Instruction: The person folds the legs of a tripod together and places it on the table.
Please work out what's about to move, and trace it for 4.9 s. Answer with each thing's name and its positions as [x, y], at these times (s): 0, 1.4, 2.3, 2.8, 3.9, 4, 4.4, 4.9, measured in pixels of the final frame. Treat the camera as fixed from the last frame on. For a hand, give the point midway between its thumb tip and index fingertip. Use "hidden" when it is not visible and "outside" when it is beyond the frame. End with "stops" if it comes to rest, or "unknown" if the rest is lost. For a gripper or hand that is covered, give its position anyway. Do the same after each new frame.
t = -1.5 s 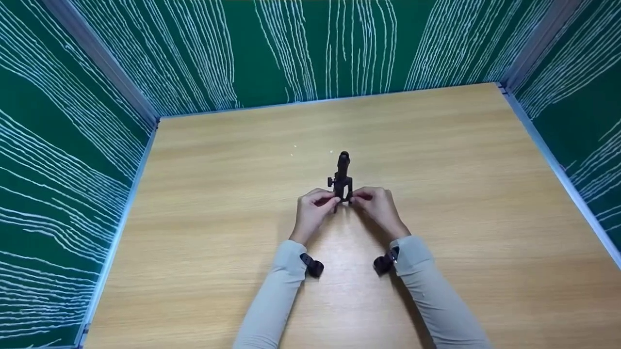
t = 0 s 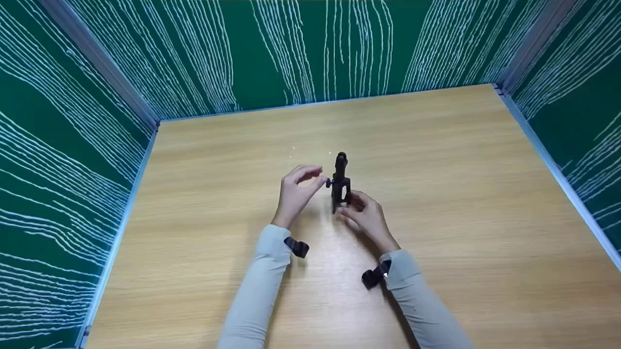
left hand: [336, 171] [357, 155] [334, 147] [323, 156] [319, 172] [319, 174] stops
right hand: [355, 199] [359, 197] [374, 182] [383, 174] [383, 172] stops

